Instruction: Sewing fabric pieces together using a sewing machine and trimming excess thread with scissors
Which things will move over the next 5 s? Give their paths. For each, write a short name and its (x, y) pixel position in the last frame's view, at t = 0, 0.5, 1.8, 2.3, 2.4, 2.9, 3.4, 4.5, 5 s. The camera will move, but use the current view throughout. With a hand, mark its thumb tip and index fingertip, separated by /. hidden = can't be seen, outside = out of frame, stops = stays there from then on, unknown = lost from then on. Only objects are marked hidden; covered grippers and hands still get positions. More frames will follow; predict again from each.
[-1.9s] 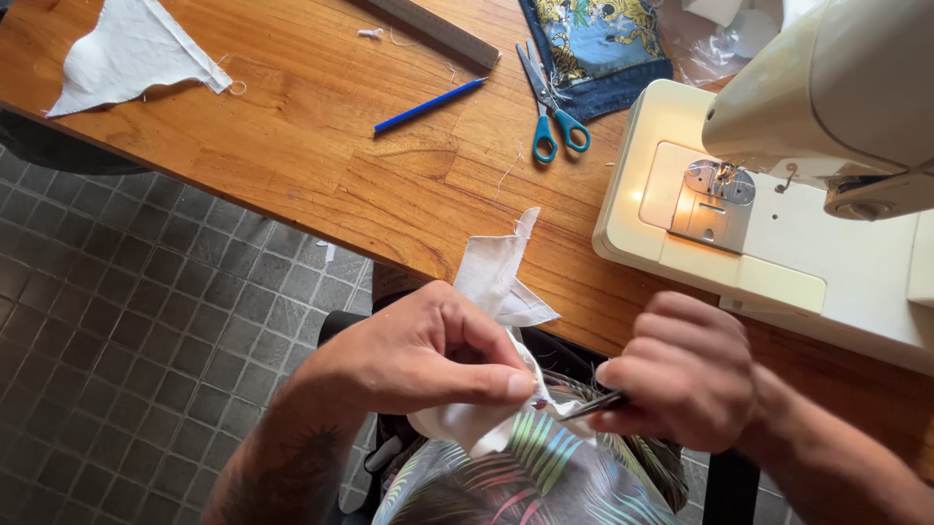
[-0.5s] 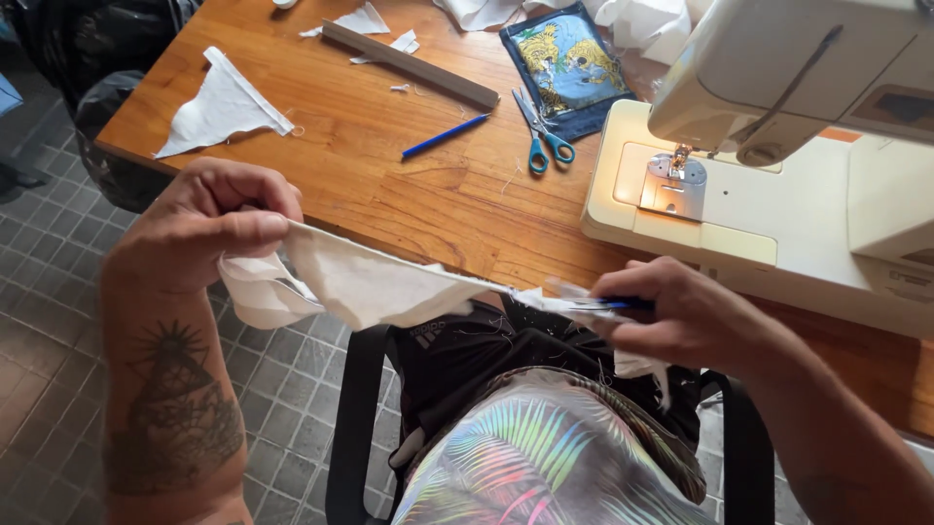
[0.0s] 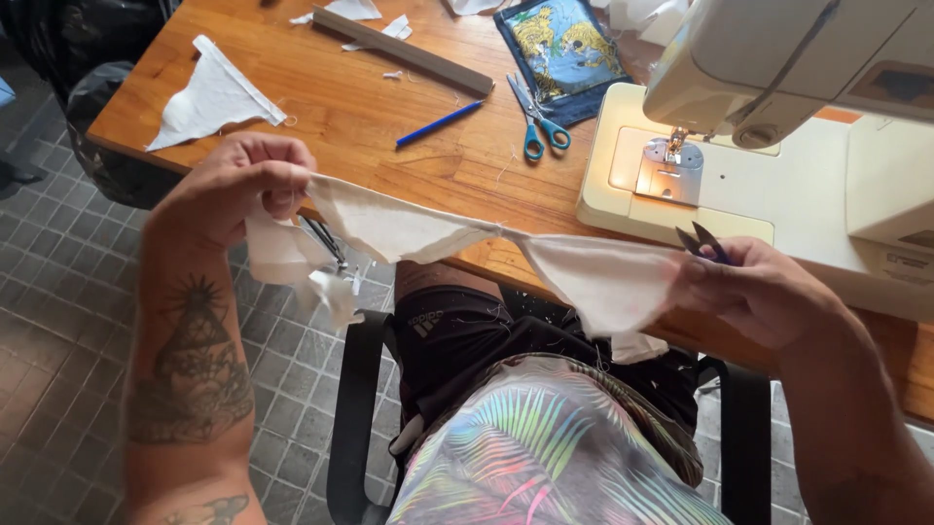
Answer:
string of white fabric pennants: (460, 233) (478, 241) (644, 262) (601, 271) (583, 263) (519, 274) (436, 263) (394, 232) (409, 276)
single white fabric triangle: (213, 99) (213, 99) (213, 99) (213, 99) (213, 99) (213, 99) (213, 99) (271, 118) (393, 179)
blue and black thread snips: (705, 249) (781, 254) hidden hidden hidden (758, 234) (339, 76) (347, 83) (347, 83)
left hand: (306, 181)/(304, 192) (343, 212)/(341, 217) (342, 219)/(341, 220) (348, 214)/(360, 171) (323, 191)/(328, 144) (271, 238)/(255, 178) (305, 240)/(271, 180) (357, 235)/(355, 223) (392, 250)/(394, 191)
right hand: (687, 271)/(715, 293) (747, 267)/(741, 271) unknown

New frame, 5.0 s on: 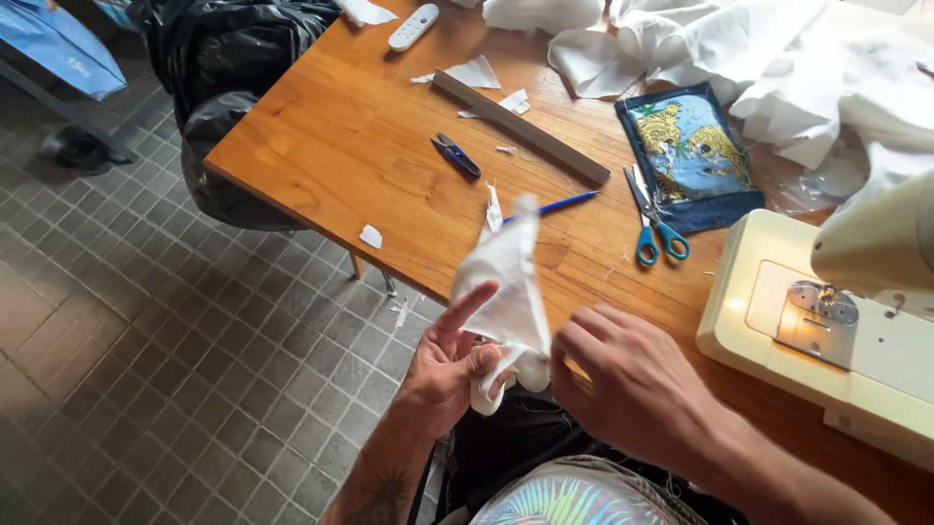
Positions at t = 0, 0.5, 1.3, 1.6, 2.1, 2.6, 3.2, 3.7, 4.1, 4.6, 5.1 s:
string of white fabric pennants: (504, 382) (608, 439) (605, 432) (588, 424) (623, 449) (581, 426) (657, 440) (608, 417) (591, 413) (574, 396) (600, 427)
single white fabric triangle: (505, 280) (622, 340) (659, 227) (569, 268) (584, 282) (590, 294) (596, 331) (579, 333) (596, 313) (666, 293) (655, 350)
left hand: (494, 356)/(496, 284) (604, 447)/(614, 361) (635, 406)/(627, 375) (617, 383)/(601, 342) (631, 407)/(630, 351) (585, 289)/(611, 267) (649, 335)/(638, 340) (620, 344)/(610, 337) (572, 275)/(590, 257) (679, 242)/(686, 218) (630, 358)/(623, 371)
right hand: (553, 358)/(569, 365) (668, 365)/(593, 349) (676, 211)/(696, 202) (603, 286)/(619, 262) (636, 423)/(632, 406) (683, 451)/(680, 446) (762, 482)/(769, 481) (689, 402)/(688, 400) (697, 401)/(696, 397) (643, 406)/(642, 415) (650, 449)/(648, 450)

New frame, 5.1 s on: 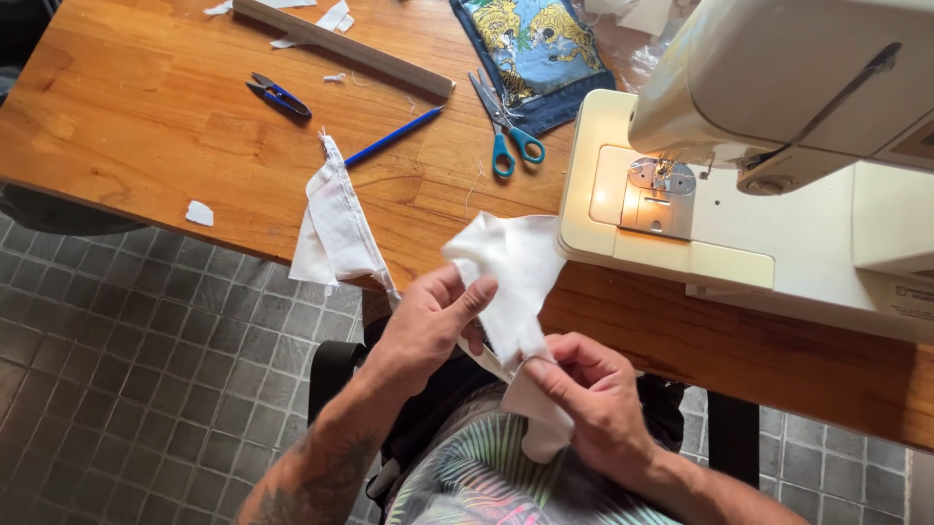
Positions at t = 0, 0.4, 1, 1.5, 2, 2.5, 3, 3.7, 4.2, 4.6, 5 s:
string of white fabric pennants: (482, 359) (425, 334) (480, 351) (482, 343) (538, 335) (537, 344) (533, 348) (535, 346) (595, 360) (590, 361) (594, 369)
single white fabric triangle: (511, 270) (469, 286) (428, 271) (439, 290) (485, 327) (480, 330) (476, 327) (481, 327) (482, 323) (513, 326) (540, 338)
left hand: (493, 284)/(495, 297) (431, 260)/(437, 239) (391, 238)/(437, 242) (511, 268)/(497, 236) (529, 328)/(518, 303) (545, 336)/(529, 283) (545, 336)/(532, 278) (542, 321)/(541, 269) (541, 337)/(541, 275) (549, 312)/(545, 285) (542, 325)/(545, 337)
right hand: (531, 367)/(531, 368) (539, 375)/(541, 372) (552, 346)/(544, 351) (563, 341)/(553, 342) (597, 373)/(585, 382) (570, 319)/(570, 323) (564, 321)/(575, 316) (566, 310)/(572, 305) (567, 306)/(584, 301) (567, 317)/(583, 311) (569, 338)/(587, 331)

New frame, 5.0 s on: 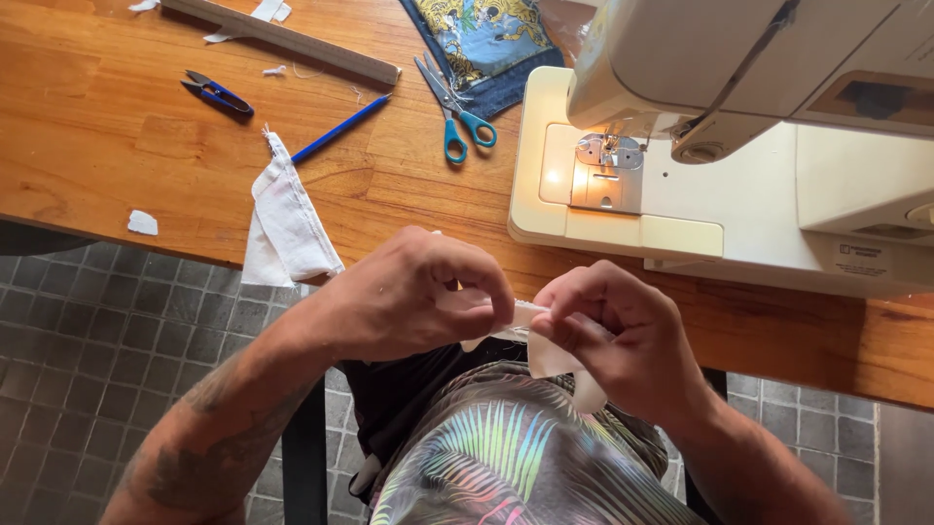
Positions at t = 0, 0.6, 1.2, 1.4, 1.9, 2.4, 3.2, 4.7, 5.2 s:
string of white fabric pennants: (552, 354) (549, 348) (565, 351) (565, 353) (560, 359) (534, 369) (508, 356) (469, 339) (517, 300)
single white fabric triangle: (489, 328) (467, 294) (477, 300) (475, 298) (479, 315) (453, 336) (398, 339) (302, 249) (431, 220)
left hand: (497, 315)/(499, 327) (507, 304)/(520, 297) (521, 318)/(525, 307) (517, 309)/(525, 305) (510, 312)/(502, 317) (473, 339)/(470, 337) (489, 305)/(477, 310) (337, 235)/(334, 224) (530, 178)/(519, 175)
right hand: (525, 325)/(542, 317) (540, 324)/(539, 313) (554, 322)/(552, 311) (553, 326)/(551, 311) (547, 332)/(546, 319) (538, 358)/(532, 330) (535, 329)/(530, 336) (567, 327)/(568, 332) (594, 364)/(587, 378)

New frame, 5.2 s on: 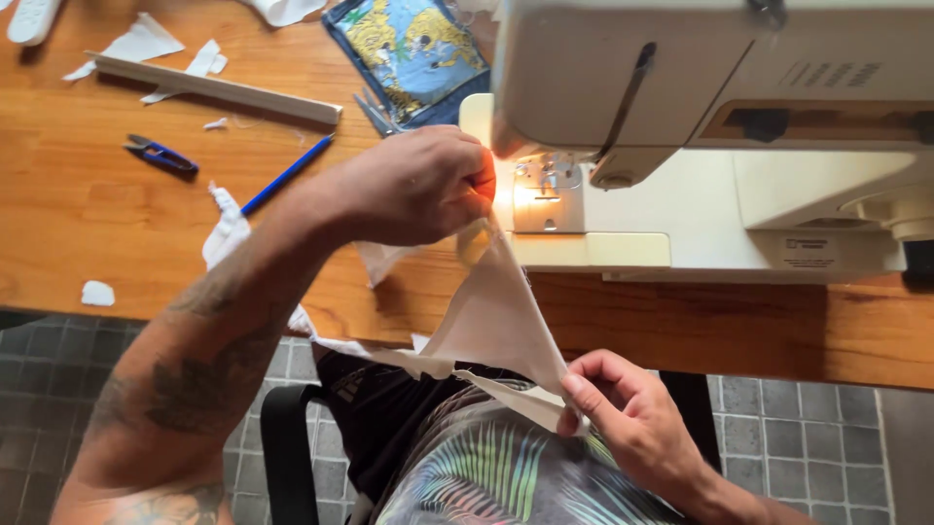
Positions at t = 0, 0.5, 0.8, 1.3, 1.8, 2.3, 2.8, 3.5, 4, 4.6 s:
string of white fabric pennants: (482, 328) (507, 306) (497, 298) (490, 286) (491, 281) (490, 284) (494, 284) (496, 291) stops
single white fabric triangle: (385, 260) (435, 219) (446, 206) (455, 189) (474, 130) (451, 191) (454, 196) (447, 205) (449, 212) (460, 214)
left hand: (479, 206)/(468, 204) (518, 199)/(517, 118) (517, 166)/(515, 121) (525, 116)/(518, 95) (457, 156)/(439, 117) (521, 160)/(506, 159) (497, 159)/(506, 161) (503, 167)/(482, 156) (479, 151)/(485, 163) (531, 179)/(500, 183)
right hand: (567, 382)/(562, 396) (582, 367)/(581, 370) (551, 311)/(579, 251) (497, 308)/(533, 211) (497, 308)/(532, 211) (501, 299)/(531, 221) (506, 298)/(531, 226) (517, 305)/(525, 226) (519, 297)/(524, 226) (524, 294)/(526, 229)

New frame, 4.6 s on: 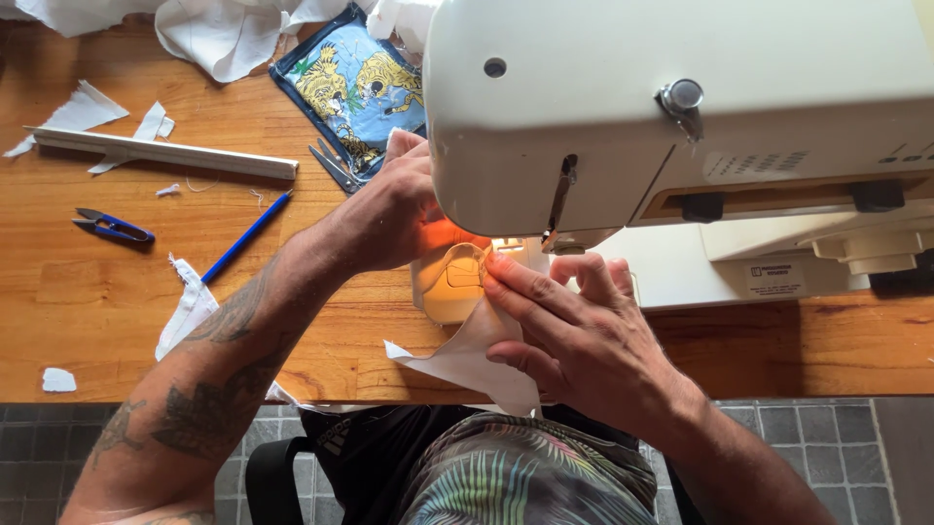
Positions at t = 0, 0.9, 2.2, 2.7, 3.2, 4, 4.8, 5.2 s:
single white fabric triangle: (423, 268) (420, 283) (440, 230) (428, 125) (421, 164) (422, 159) (422, 141) (416, 135)
left hand: (492, 227)/(460, 235) (487, 228)/(452, 229) (482, 255)/(438, 233) (487, 245)/(467, 230) (469, 262)/(472, 244) (484, 284)/(478, 242) (490, 245)/(485, 234) (494, 239)/(481, 213)
right hand: (492, 354)/(490, 283) (491, 350)/(487, 282) (496, 345)/(489, 282) (493, 341)/(489, 285) (491, 343)/(490, 285) (487, 351)/(493, 273) (477, 347)/(500, 263) (476, 346)/(501, 264)

